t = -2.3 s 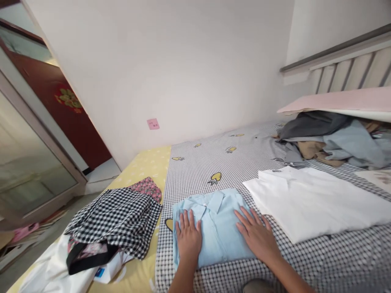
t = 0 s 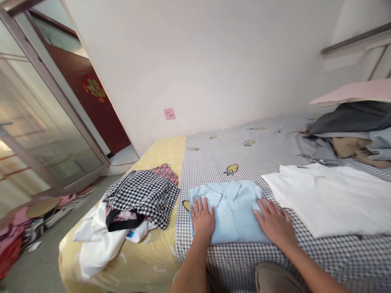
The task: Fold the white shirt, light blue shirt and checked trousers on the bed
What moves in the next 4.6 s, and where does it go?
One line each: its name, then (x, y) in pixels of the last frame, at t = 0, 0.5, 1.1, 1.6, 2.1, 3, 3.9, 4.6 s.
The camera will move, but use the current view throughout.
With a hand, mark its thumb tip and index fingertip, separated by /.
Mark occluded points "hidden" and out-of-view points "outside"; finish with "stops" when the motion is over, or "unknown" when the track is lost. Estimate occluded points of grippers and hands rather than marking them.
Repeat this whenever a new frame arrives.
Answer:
light blue shirt: (232, 212) (232, 212) (230, 213) (226, 211) (262, 189) (348, 188) (342, 193) (334, 186)
left hand: (211, 208)/(205, 198) (210, 209)/(205, 199) (201, 211)/(189, 205) (200, 209)/(201, 211) (229, 178)/(218, 178) (306, 186)/(295, 182) (298, 192)/(272, 174) (342, 222)/(362, 213)
right hand: (257, 211)/(258, 201) (258, 211)/(258, 201) (261, 207)/(266, 201) (258, 207)/(252, 204) (279, 179)/(277, 170) (388, 176)/(389, 166) (350, 189)/(347, 182) (348, 187)/(347, 180)

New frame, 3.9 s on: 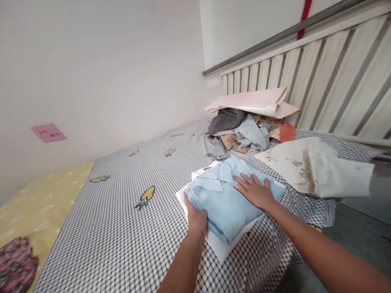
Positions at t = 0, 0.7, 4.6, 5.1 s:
light blue shirt: (230, 198) (222, 195) (194, 217) (194, 217)
left hand: (206, 208)/(185, 193) (237, 232)/(244, 214) unknown

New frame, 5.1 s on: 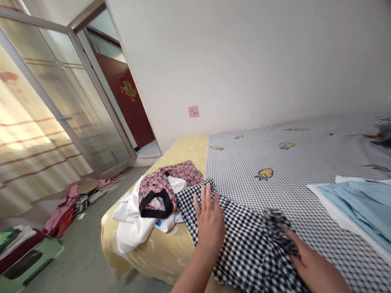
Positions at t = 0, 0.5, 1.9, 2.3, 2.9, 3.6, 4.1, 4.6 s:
black and white checked trousers: (244, 244) (239, 238) (243, 235) (249, 251) (277, 282) outside outside (260, 203)
left hand: (217, 208)/(217, 194) (204, 205)/(204, 204) (209, 225)/(210, 227) (215, 242)/(217, 247) (196, 258)/(198, 256) (216, 253)/(211, 224) (206, 290)/(213, 284) (226, 220)/(222, 213)

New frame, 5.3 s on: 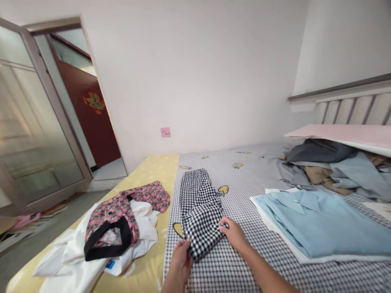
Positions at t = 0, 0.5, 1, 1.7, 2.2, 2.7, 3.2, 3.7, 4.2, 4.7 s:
black and white checked trousers: (202, 212) (210, 239) (209, 238) (210, 235) (213, 249) (216, 269) (218, 290) (217, 272) (218, 272) (216, 277)
left hand: (189, 237)/(186, 239) outside outside outside unknown

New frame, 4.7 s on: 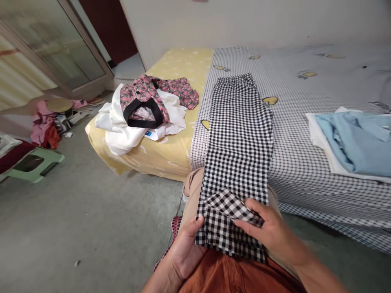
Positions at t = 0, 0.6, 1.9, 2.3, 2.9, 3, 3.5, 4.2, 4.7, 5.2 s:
black and white checked trousers: (238, 155) (240, 154) (223, 158) (225, 159) (222, 161) (222, 161) (229, 168) (225, 152) (222, 142) (228, 139)
left hand: (205, 216)/(213, 212) (205, 219)/(209, 219) unknown
right hand: (236, 220)/(235, 213) (225, 234)/(209, 232) (249, 187)/(250, 174) (260, 211)/(251, 193) (259, 222)/(254, 204) (256, 223)/(251, 201) (269, 228)/(252, 215) unknown

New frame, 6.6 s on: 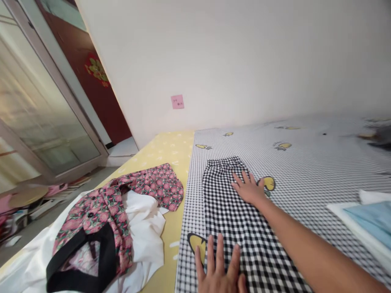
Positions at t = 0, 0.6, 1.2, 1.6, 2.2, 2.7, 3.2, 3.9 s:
black and white checked trousers: (241, 228) (241, 228) (241, 228) (241, 228) outside outside outside (233, 237)
left hand: (240, 267)/(238, 244) (234, 273)/(228, 244) outside unknown
right hand: (233, 182)/(235, 174) (262, 237)/(257, 217) outside unknown

